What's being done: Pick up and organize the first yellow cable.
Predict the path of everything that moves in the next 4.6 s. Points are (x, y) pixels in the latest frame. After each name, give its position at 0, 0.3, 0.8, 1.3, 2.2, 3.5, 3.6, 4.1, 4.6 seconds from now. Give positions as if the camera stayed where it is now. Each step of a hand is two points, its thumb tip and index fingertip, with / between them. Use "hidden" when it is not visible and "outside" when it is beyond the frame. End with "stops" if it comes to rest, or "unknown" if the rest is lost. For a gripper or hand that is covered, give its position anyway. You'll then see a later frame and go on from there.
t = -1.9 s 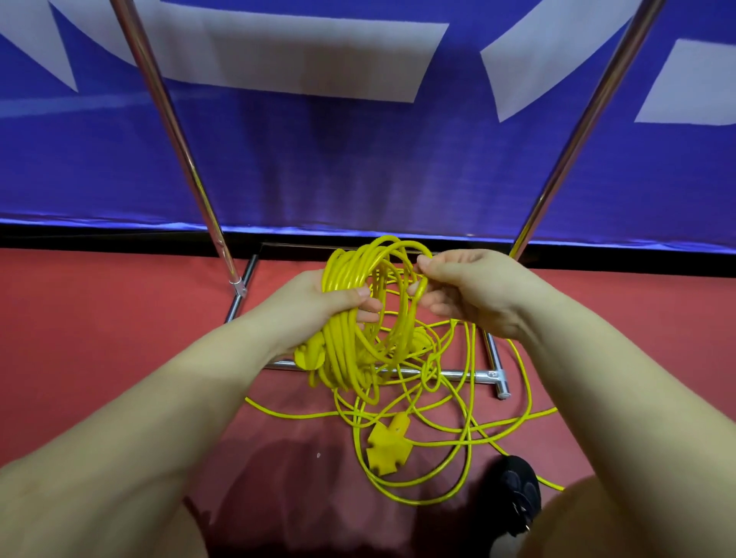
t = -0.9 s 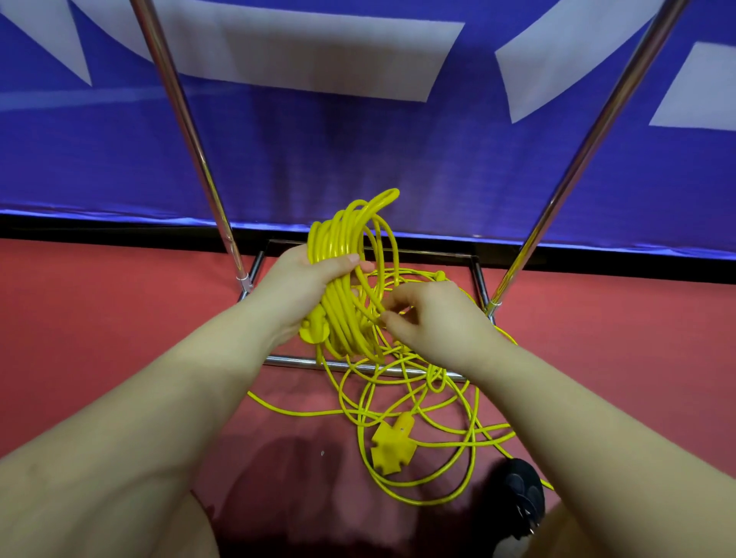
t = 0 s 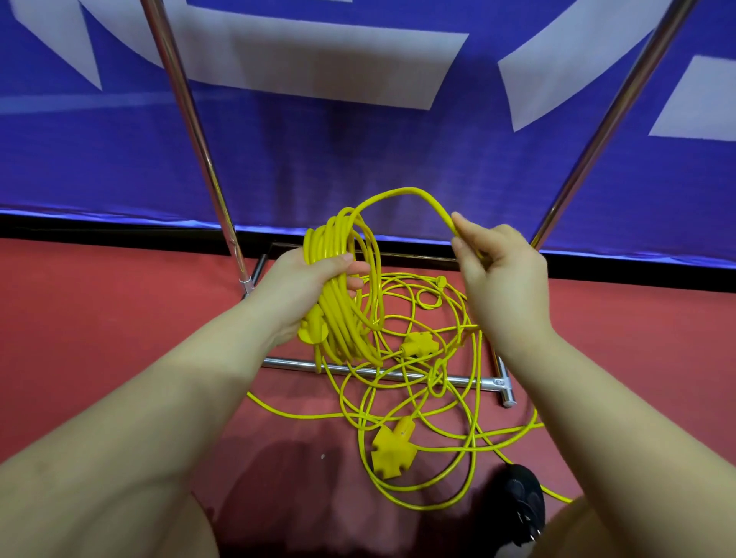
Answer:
yellow extension cable: (339, 290) (344, 286) (353, 298) (370, 328) (369, 325) (369, 319) (363, 311) (357, 311) (367, 314)
left hand: (351, 256)/(358, 257) (364, 264)/(369, 265) (367, 266)/(374, 269) (392, 301)/(404, 294) (392, 296)/(406, 293) (388, 289)/(392, 300) (382, 278)/(385, 294) (380, 291)/(386, 286) (385, 293)/(392, 288)
right hand: (458, 237)/(455, 209) (401, 326)/(409, 335) (425, 277)/(436, 300) (402, 296)/(416, 293) (401, 296)/(405, 294) (398, 294)/(410, 283) (414, 318)/(428, 312) (433, 256)/(431, 264) (439, 228)/(421, 240)

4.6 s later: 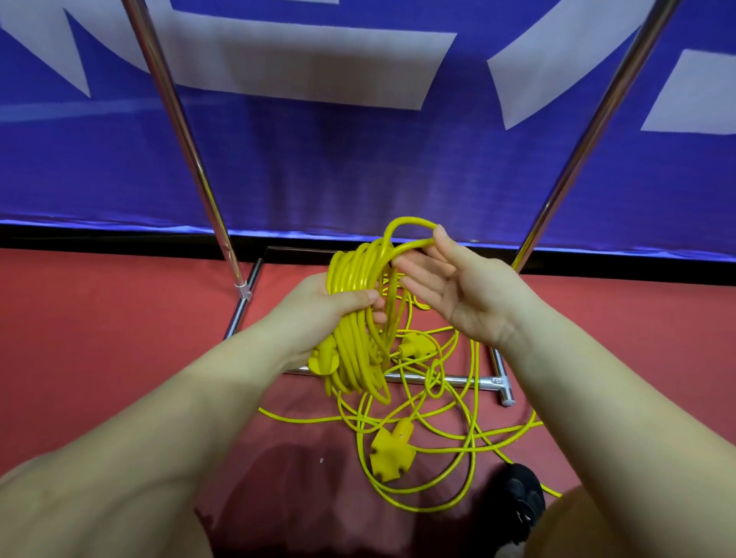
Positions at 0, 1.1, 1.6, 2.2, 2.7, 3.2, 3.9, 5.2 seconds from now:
yellow extension cable: (359, 318) (315, 297) (343, 309) (340, 306) (358, 321) (339, 298) (352, 315) (359, 308)
left hand: (376, 296)/(383, 291) (329, 259)/(333, 260) (366, 285)/(372, 282) (357, 281)/(364, 284) (381, 287)/(372, 295) (354, 264)/(361, 271) (372, 287)/(375, 291) (383, 290)/(384, 284)
right hand: (429, 229)/(411, 242) (439, 283)/(448, 298) (387, 293)/(395, 320) (439, 231)/(443, 238) (393, 298)/(398, 300) (412, 305)/(423, 311) (416, 263)/(431, 289) (429, 230)/(418, 233)

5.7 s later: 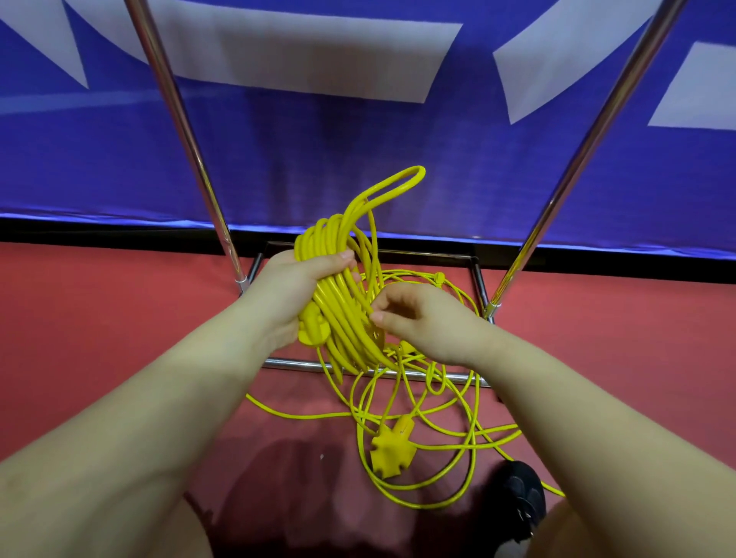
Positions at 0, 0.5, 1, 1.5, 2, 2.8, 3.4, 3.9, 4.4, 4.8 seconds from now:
yellow extension cable: (339, 292) (306, 272) (318, 279) (309, 283) (312, 283) (360, 323) (334, 308) (346, 316) (342, 315) (353, 318)
left hand: (352, 254)/(356, 261) (313, 234)/(315, 239) (331, 245)/(332, 248) (323, 244)/(327, 247) (334, 251)/(333, 250) (384, 290)/(389, 300) (351, 259)/(358, 277) (369, 272)/(375, 286) (371, 271)/(373, 291) (373, 272)/(381, 287)
right hand: (368, 315)/(370, 318) (381, 303)/(386, 307) (369, 327)/(383, 315) (428, 294)/(438, 305) (382, 322)/(395, 349) (406, 256)/(407, 292) (446, 233)/(456, 248) (408, 263)/(430, 279) (426, 227)/(445, 233) (373, 282)/(396, 287)

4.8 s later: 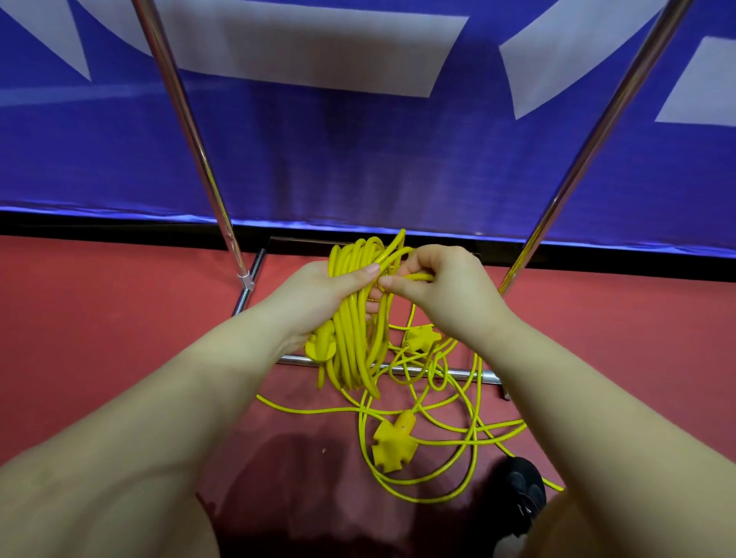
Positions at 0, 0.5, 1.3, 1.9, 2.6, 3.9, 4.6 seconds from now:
yellow extension cable: (357, 313) (362, 313) (340, 299) (307, 264) (366, 313) (313, 277) (286, 294)
left hand: (378, 266)/(385, 282) (383, 274)/(384, 283) (358, 264)/(355, 272) (312, 221)/(311, 232) (407, 293)/(412, 260) (315, 220)/(320, 237) (315, 254)/(309, 262)
right hand: (377, 277)/(400, 281) (400, 239)/(394, 269) (427, 250)/(424, 281) (426, 313)/(430, 323) (425, 222)/(415, 235) (402, 263)/(422, 262) (430, 327)/(429, 341)

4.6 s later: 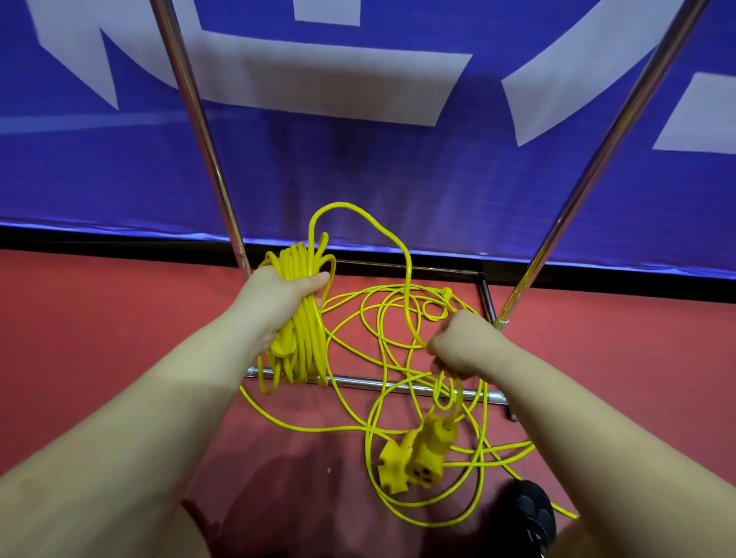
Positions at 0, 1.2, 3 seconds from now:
yellow extension cable: (299, 313) (369, 341) (366, 349)
left hand: (328, 276)/(322, 283) (393, 300)/(393, 320) (390, 337)/(379, 335)
right hand: (437, 346)/(436, 360) (407, 280)/(422, 303) (406, 301)/(413, 273)

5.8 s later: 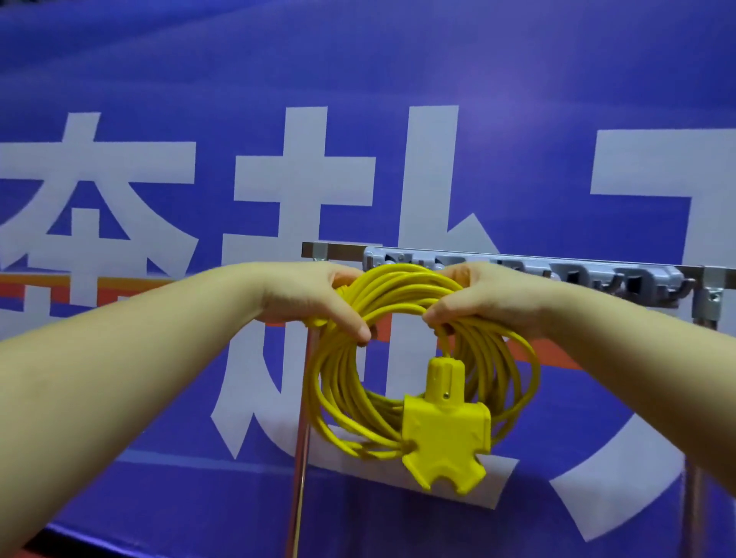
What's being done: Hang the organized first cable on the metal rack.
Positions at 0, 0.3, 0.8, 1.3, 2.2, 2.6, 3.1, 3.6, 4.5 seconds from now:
yellow extension cable: (412, 362) (409, 290) (399, 277) (404, 281) (403, 287) (402, 281) (409, 279) (400, 289) (398, 297)
left hand: (371, 345)/(388, 310) (382, 263)/(385, 228) (377, 245)/(376, 222) (387, 238)/(387, 220) (384, 266)/(382, 227) (369, 257)/(380, 218) (377, 258)/(383, 222) (377, 258)/(383, 225) (364, 252)/(361, 226)
right hand: (421, 319)/(419, 311) (419, 252)/(418, 248) (409, 245)/(410, 239) (420, 249)/(417, 241) (414, 250)/(415, 239) (415, 246)/(415, 238) (420, 254)/(419, 225) (421, 251)/(424, 250) (412, 249)/(423, 223)

